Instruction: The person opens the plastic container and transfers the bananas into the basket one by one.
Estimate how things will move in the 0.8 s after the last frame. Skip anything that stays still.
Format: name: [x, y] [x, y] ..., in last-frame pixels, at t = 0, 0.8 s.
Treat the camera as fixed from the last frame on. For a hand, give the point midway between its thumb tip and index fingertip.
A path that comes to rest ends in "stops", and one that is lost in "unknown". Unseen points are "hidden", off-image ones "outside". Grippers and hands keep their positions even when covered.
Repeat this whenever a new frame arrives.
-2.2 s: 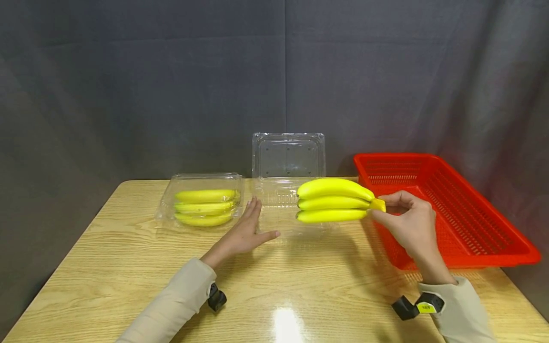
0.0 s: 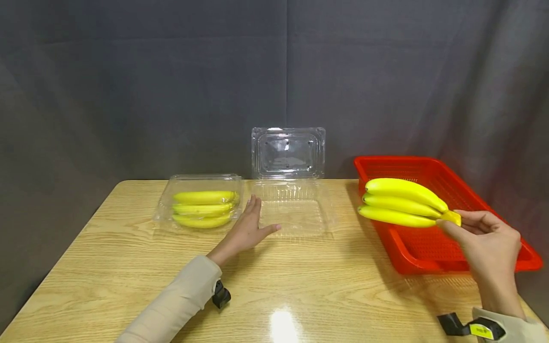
bunch of yellow bananas: [405, 204] [424, 208]
right hand: [435, 215] [454, 218]

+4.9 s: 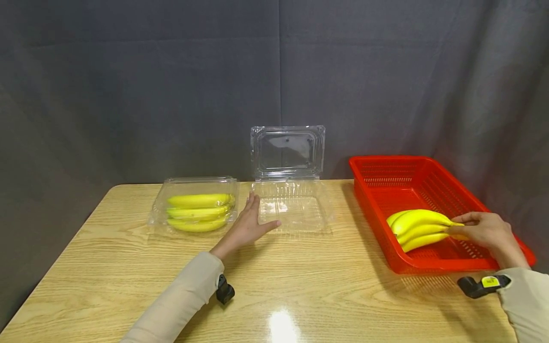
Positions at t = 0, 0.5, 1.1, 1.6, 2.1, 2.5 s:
right hand: [443, 222] [441, 221] [440, 217] [444, 206] [434, 197] [421, 186]

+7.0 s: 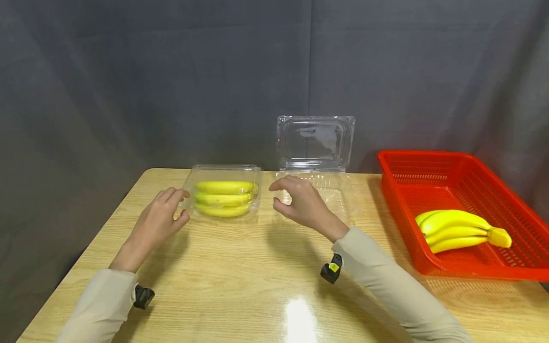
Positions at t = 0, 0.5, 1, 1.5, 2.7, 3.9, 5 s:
right hand: [274, 193] [269, 200] [262, 203] [258, 206] [254, 206] [254, 207] [257, 200]

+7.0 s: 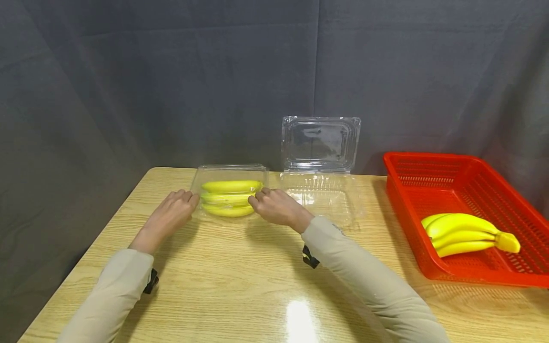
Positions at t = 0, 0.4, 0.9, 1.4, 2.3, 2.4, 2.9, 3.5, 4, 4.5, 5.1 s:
left hand: [197, 204] [197, 201] [198, 202] [200, 205] [199, 202] [199, 201] [199, 198] [197, 191] [197, 186] [197, 179] [198, 173]
right hand: [261, 200] [260, 199] [262, 200] [264, 200] [264, 198] [265, 197] [265, 195] [265, 192] [266, 188] [267, 179] [270, 171]

